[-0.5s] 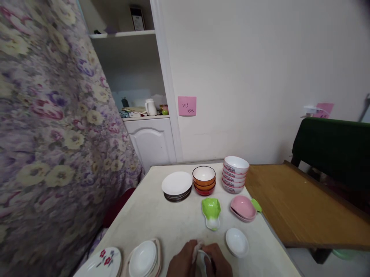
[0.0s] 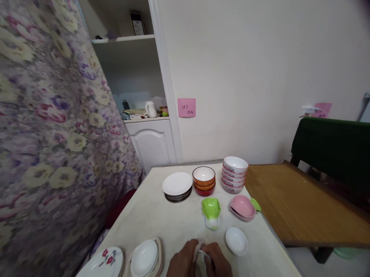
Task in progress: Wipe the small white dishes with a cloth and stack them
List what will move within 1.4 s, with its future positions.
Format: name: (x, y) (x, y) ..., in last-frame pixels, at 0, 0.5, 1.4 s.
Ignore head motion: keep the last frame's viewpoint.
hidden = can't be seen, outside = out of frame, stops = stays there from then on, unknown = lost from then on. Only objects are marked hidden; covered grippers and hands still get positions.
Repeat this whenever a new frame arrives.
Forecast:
whitish wiping cloth: (199, 259) (200, 261) (199, 273)

